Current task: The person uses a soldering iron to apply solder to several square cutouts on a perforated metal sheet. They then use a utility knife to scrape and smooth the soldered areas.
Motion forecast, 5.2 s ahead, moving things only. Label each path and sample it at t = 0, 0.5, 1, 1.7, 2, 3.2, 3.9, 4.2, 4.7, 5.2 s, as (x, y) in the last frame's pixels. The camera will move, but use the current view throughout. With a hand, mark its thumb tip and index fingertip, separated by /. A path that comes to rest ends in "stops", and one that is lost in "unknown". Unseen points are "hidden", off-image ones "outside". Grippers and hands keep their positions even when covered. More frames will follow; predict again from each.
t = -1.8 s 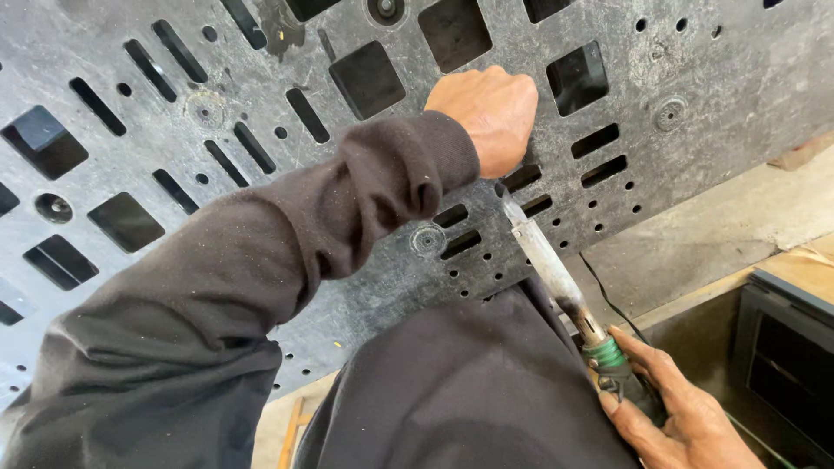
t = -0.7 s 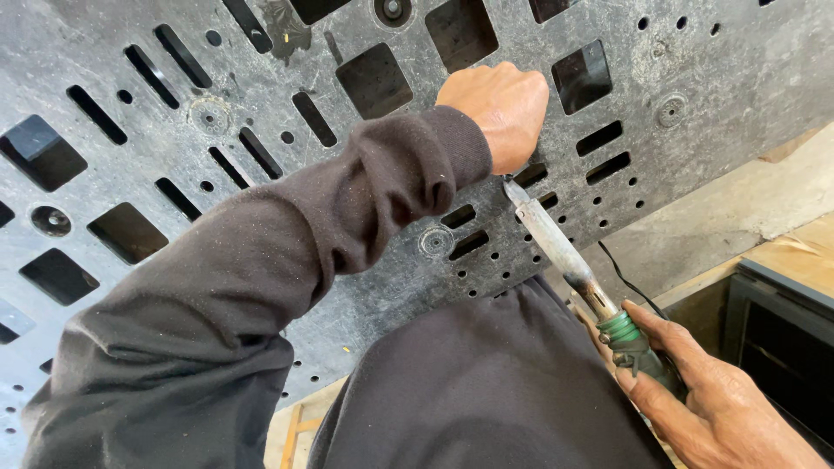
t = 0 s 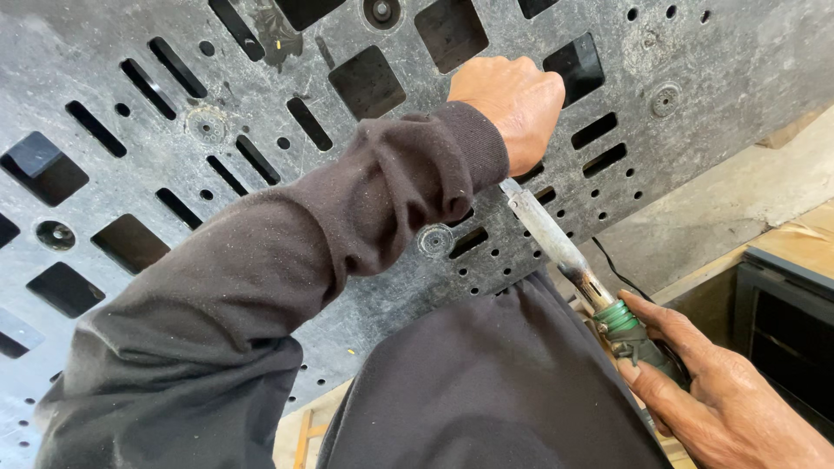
soldering iron with green and black handle: (597, 293) (587, 293) (586, 295) (586, 287) (582, 285) (575, 283) (585, 285) (582, 281) stops
small black plastic filler strip: (504, 170) (502, 165) (496, 156) (490, 149) (489, 148) (482, 139) stops
left hand: (516, 126)/(518, 127) (538, 91)/(520, 107) (485, 138)/(495, 154) (484, 138)/(497, 151) (487, 140)/(497, 154) (479, 137)/(491, 146) stops
right hand: (626, 372)/(622, 316) (626, 373)/(618, 315) (628, 372)/(620, 316) (620, 361)/(623, 316) (617, 349)/(613, 306) (609, 352)/(609, 299) (620, 360)/(621, 309) (615, 349)/(614, 301) stops

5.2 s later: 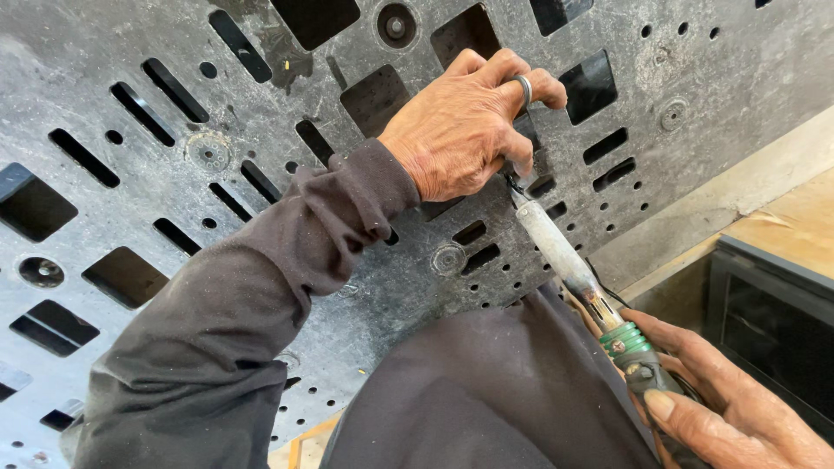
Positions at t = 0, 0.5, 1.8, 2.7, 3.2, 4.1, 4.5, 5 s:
soldering iron with green and black handle: (603, 310) (608, 303) (625, 290) (627, 292) (648, 337) (604, 280) (586, 286) (572, 269)
small black plastic filler strip: (511, 176) (511, 174) (507, 168) (507, 168) (510, 170) (527, 182) (524, 181) (518, 170)
left hand: (503, 166)/(517, 181) (503, 163)/(519, 176) (510, 150)/(518, 168) (511, 151)/(515, 171) (503, 158)/(511, 171) (520, 146)/(511, 139) (516, 151)/(504, 147) (523, 148)/(504, 131)
right hand: (648, 389)/(636, 332) (657, 378)/(640, 324) (694, 364)/(669, 315) (688, 361)/(665, 313) (704, 411)/(686, 346) (591, 336)/(619, 296) (589, 336)/(605, 292) (583, 312)/(596, 270)

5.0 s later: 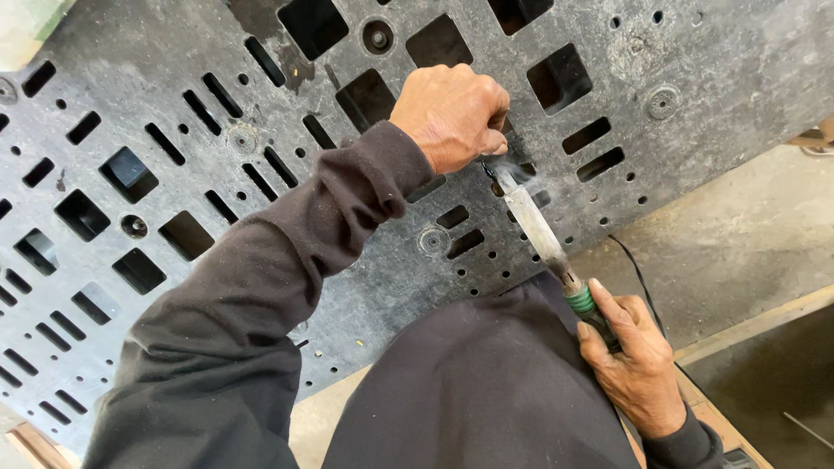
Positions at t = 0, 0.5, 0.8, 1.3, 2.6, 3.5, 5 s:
soldering iron with green and black handle: (568, 278) (569, 275) (569, 271) (595, 227) (614, 220) (619, 172) (611, 212)
left hand: (507, 147)/(489, 132) (504, 117)/(484, 110) (438, 142)/(431, 118) (441, 144)/(429, 112) (428, 139)/(427, 117) (426, 189)/(405, 175) (469, 195)/(450, 168)
right hand: (581, 326)/(593, 279) (579, 324)/(593, 277) (573, 321)/(596, 276) (614, 271)/(622, 231) (639, 261)/(641, 218) (655, 208)/(651, 169) (642, 253)/(649, 218)

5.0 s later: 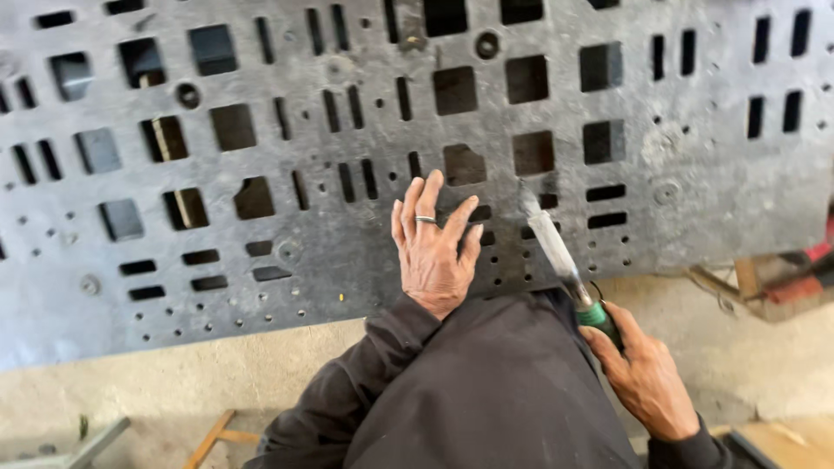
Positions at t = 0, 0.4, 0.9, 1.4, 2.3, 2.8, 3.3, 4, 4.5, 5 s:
soldering iron with green and black handle: (579, 293) (562, 311) (565, 317) (578, 305) (617, 259) (596, 285) (612, 316) (587, 323) (578, 314) (581, 312)
small black plastic filler strip: (533, 188) (533, 188) (533, 188) (533, 188) (533, 188) hidden hidden hidden (523, 206) (526, 206)
left hand: (477, 228)/(471, 199) (494, 223)/(494, 190) (496, 224)/(494, 193) (499, 220)/(495, 188) (492, 189)/(480, 158) (557, 161)/(529, 162) (536, 176)/(522, 186) (528, 184)/(528, 195) (524, 191)/(521, 200) (547, 184)/(544, 193)
right hand: (593, 335)/(606, 309) (568, 347)/(583, 326) (569, 353)/(585, 330) (588, 343)/(603, 319) (642, 298)/(645, 266) (613, 322)/(623, 294) (619, 357)/(627, 335) (595, 359)/(612, 334) (588, 352)/(604, 326) (586, 348)/(604, 322)

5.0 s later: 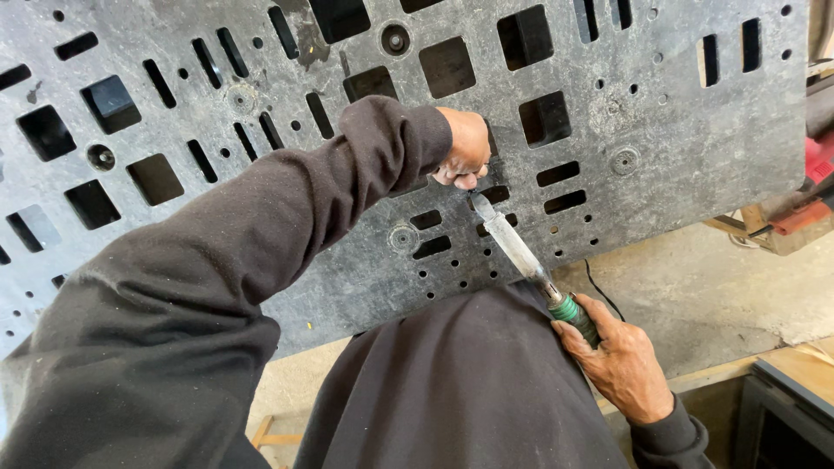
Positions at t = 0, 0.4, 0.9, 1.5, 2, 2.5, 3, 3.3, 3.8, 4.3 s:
soldering iron with green and black handle: (550, 289) (552, 290) (564, 274) (632, 252) (570, 311) (546, 320) (543, 327) (531, 324) (533, 322) (538, 327)
small black plastic filler strip: (469, 194) (470, 194) (470, 185) (471, 173) (473, 185) hidden hidden hidden hidden hidden
left hand: (498, 161)/(496, 171) (486, 167)/(483, 178) (494, 158)/(489, 168) (460, 138)/(467, 147) (468, 166)/(470, 174) (475, 180)/(469, 194) (470, 185)/(463, 193) (472, 183)/(464, 194) (472, 187)/(469, 194) (477, 181)/(474, 193)
right hand: (557, 326)/(574, 296) (558, 329)/(575, 295) (573, 311)/(590, 281) (659, 306)/(644, 270) (594, 361)/(584, 334) (560, 351)/(543, 334) (566, 365)/(545, 348) (550, 364)/(535, 352) (554, 354)/(534, 348) (555, 358)/(545, 349)

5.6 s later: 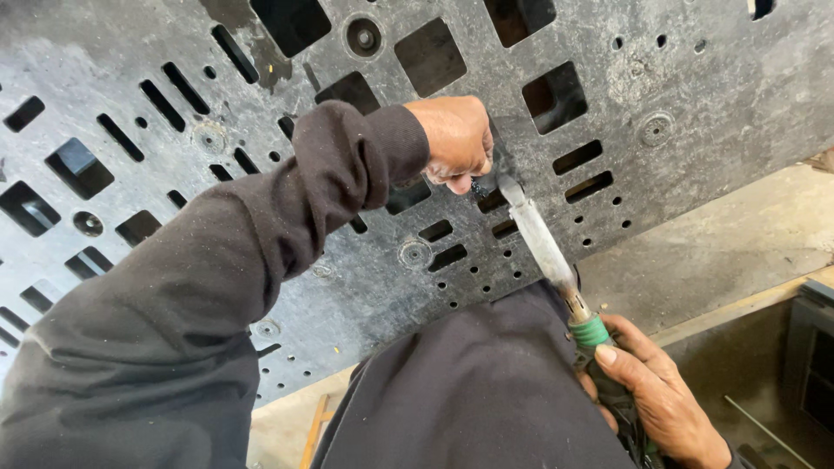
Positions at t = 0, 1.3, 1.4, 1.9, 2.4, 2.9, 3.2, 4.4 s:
soldering iron with green and black handle: (579, 307) (561, 299) (560, 302) (566, 305) (554, 310) (585, 292) (627, 228) (656, 93)
left hand: (484, 170)/(480, 178) (457, 41)/(455, 33) (459, 41)/(454, 32) (460, 40)/(456, 31) (461, 40)/(457, 33) (460, 38)/(455, 33) (452, 12)/(447, 3) (414, 213)/(402, 208)
right hand: (608, 354)/(585, 330) (591, 337)/(566, 326) (588, 333)/(559, 317) (584, 338)/(557, 314) (574, 347)/(555, 329) (617, 333)/(590, 307) (670, 255)/(646, 243) (731, 89)/(708, 98)

